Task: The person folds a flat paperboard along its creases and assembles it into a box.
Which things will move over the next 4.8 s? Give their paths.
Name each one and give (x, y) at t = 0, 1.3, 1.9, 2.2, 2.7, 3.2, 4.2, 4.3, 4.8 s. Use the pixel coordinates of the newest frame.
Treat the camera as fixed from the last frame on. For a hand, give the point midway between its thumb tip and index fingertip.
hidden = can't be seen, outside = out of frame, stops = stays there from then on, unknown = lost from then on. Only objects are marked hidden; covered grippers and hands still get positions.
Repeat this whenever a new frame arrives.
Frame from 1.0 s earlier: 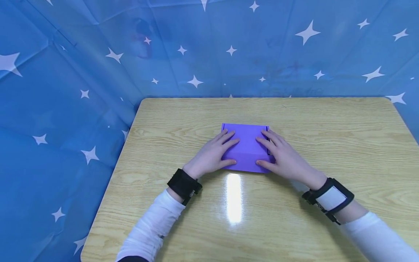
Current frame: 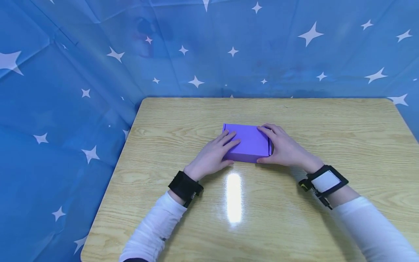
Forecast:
left hand: (236, 151) (236, 149) (235, 149) (232, 144) (229, 141) (228, 139) (214, 134) stops
right hand: (256, 144) (262, 143) (266, 153) (265, 149) (264, 147) (265, 145) (281, 139) stops

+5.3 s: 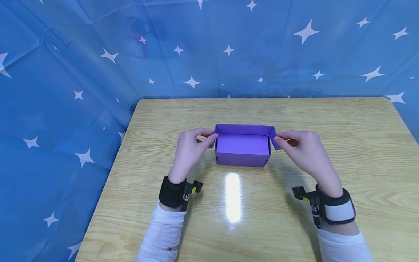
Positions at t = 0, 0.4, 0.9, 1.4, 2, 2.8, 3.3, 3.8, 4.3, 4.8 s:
left hand: (216, 135) (217, 134) (217, 135) (217, 136) (217, 138) (219, 138) (221, 143) stops
right hand: (273, 138) (270, 138) (270, 139) (270, 139) (269, 141) (268, 143) (266, 143) (259, 138) (255, 142) (256, 144)

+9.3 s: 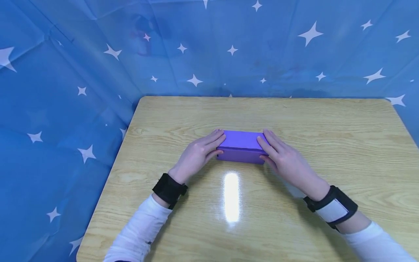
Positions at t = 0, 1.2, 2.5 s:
left hand: (223, 144) (219, 131) unknown
right hand: (259, 149) (262, 137) unknown

